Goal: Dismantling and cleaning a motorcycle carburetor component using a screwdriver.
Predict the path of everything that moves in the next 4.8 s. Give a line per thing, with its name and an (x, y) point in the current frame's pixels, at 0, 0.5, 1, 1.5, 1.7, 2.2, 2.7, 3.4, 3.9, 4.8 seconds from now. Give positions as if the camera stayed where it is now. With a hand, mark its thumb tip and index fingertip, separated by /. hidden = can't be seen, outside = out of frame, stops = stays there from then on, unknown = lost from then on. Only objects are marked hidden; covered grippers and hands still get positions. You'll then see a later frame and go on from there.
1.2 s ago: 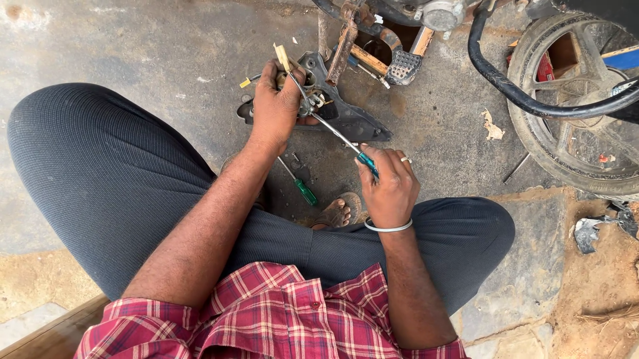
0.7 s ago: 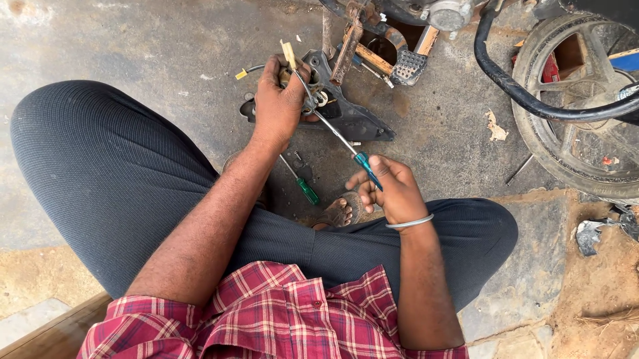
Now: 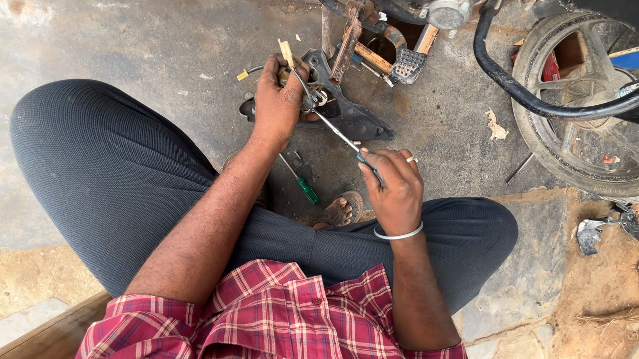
metal carburetor body with wires: (302, 88) (302, 86) (304, 86) (304, 87) (306, 88) (314, 93) (331, 111) (336, 119) (337, 120) (329, 117)
flathead screwdriver with teal-blue handle: (352, 147) (352, 145) (352, 149) (357, 146) (352, 150) (356, 154) (377, 147) (366, 149) (365, 150) (398, 157)
left hand: (305, 67)/(298, 63) (302, 64)/(293, 58) (305, 66)/(299, 58) (304, 65)/(297, 55) (307, 66)/(298, 54) (316, 75)/(309, 66) (326, 87)/(324, 89) (334, 100)/(334, 106) (335, 101)/(334, 108) (315, 84)/(327, 98)
right hand: (360, 165)/(366, 152) (373, 163)/(365, 156) (375, 163)/(362, 153) (377, 160)/(371, 147) (374, 163)/(359, 162) (358, 168)/(367, 160) (361, 143)/(363, 152) (348, 148)/(354, 147) (348, 145)/(350, 146) (374, 153)/(368, 155)

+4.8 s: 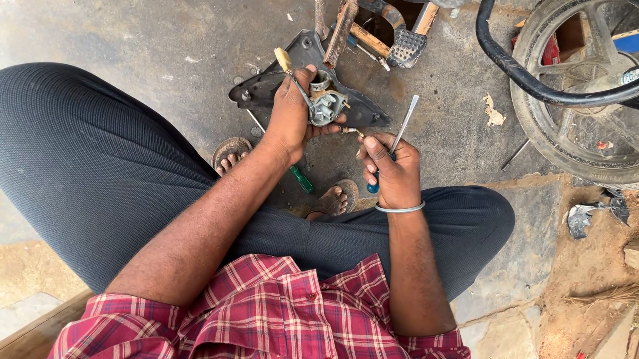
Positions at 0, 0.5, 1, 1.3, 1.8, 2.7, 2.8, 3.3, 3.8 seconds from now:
metal carburetor body with wires: (323, 101) (323, 100) (326, 105) (327, 110) (331, 111) (327, 105) stops
flathead screwdriver with teal-blue handle: (394, 146) (396, 146) (399, 148) (400, 150) (378, 147) (363, 152) (363, 151) (367, 150) (373, 150)
small brass carburetor jet: (360, 134) (368, 131) (368, 131) (366, 134) (339, 141) (328, 142) (328, 142) (330, 142) (334, 141)
left hand: (307, 65)/(320, 80) (307, 64)/(320, 80) (318, 72)/(325, 82) (331, 86)/(327, 92) (348, 120)/(330, 108) (346, 114)/(328, 102) stops
right hand: (370, 141)/(364, 143) (377, 138)/(366, 145) (379, 140)/(370, 145) (377, 144)/(369, 148) (348, 149)/(345, 151) (332, 154)/(335, 150) (332, 154)/(335, 149) (333, 153)/(338, 148) (337, 153)/(343, 148)

